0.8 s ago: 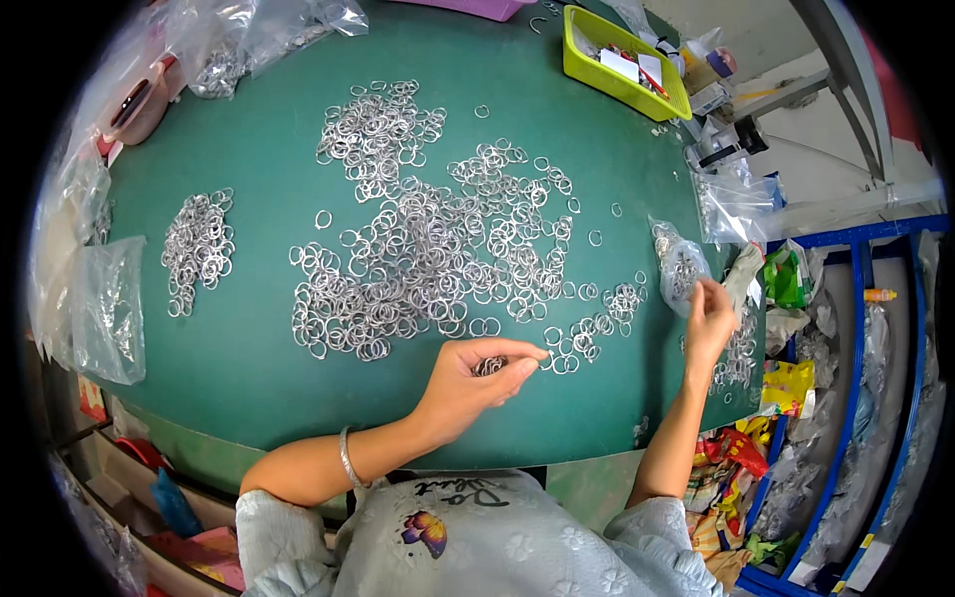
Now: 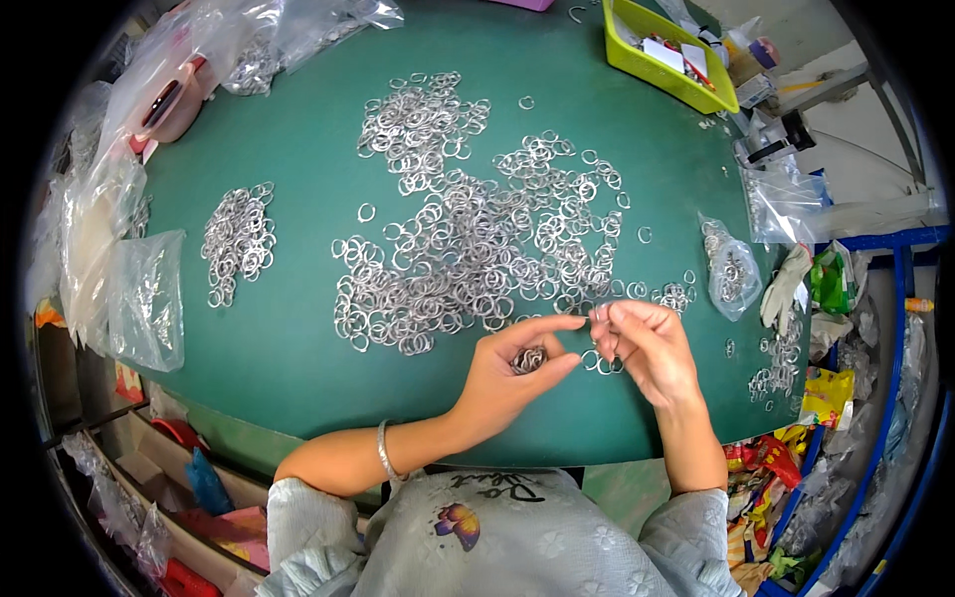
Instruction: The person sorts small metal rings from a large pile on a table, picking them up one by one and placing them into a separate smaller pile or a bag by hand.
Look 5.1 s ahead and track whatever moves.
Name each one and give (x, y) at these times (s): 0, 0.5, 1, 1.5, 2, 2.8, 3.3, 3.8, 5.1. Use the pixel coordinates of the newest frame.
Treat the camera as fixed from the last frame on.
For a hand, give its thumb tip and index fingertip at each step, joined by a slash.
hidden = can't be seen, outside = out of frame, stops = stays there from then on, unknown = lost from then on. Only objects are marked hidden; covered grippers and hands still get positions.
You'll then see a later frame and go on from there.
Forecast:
bunch of metal rings: (528, 360) (529, 366) (532, 372) (532, 381) (530, 374) (530, 366) (530, 369) (533, 373) (525, 363)
small silver ring: (594, 315) (584, 354) (590, 359) (592, 373) hidden hidden hidden hidden hidden
silver ring: (645, 234) (645, 234) (645, 234) (645, 234) (645, 234) (644, 248) (584, 350) (588, 361) hidden
left hand: (572, 362)/(580, 324) (580, 367)/(589, 340) (578, 377)/(587, 351) (579, 388)/(591, 359) (576, 374)/(586, 356) (572, 365)/(584, 348) (575, 373)/(581, 334) (576, 378)/(583, 347) (563, 362)/(574, 345)
right hand: (617, 310)/(596, 314) (598, 351)/(576, 356) (597, 359)/(580, 380) (602, 370)/(583, 390) (742, 291)/(727, 302) (656, 251)/(647, 251) (597, 351)/(586, 353) (605, 360)/(595, 365) (699, 283)/(703, 280)

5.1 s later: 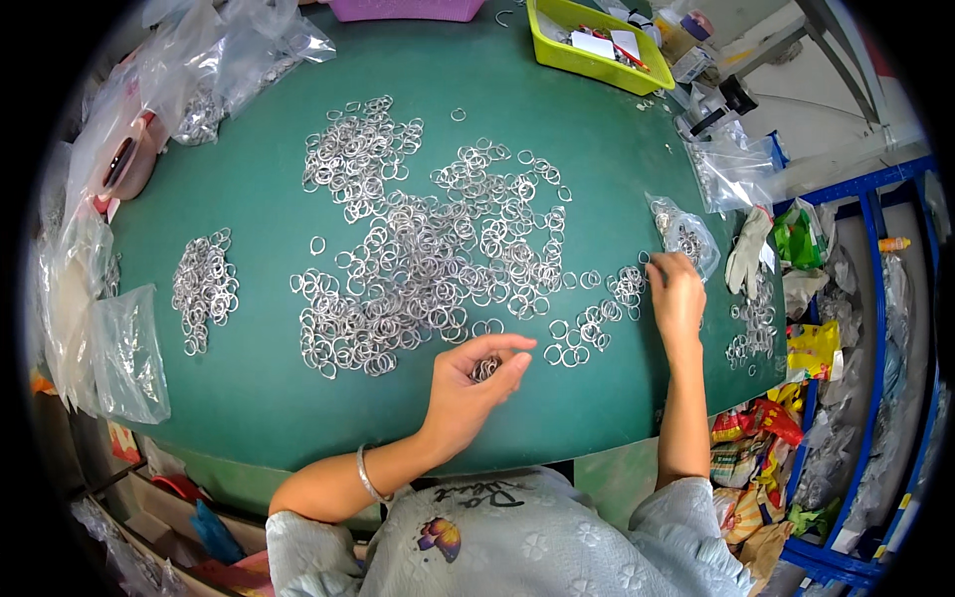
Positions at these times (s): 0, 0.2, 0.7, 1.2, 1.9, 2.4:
small silver ring: (643, 258) (640, 259) (542, 364) (543, 366) hidden hidden
left hand: (522, 361)/(531, 343) (524, 362)/(533, 344) (534, 366)/(541, 356) (537, 377)/(543, 369) (533, 368)/(539, 355) (528, 366)/(535, 356)
right hand: (655, 263)/(659, 259) (644, 267)/(645, 267) (561, 358)/(543, 363) (559, 372)/(552, 366) (704, 278)/(710, 273) (654, 290)/(654, 285)

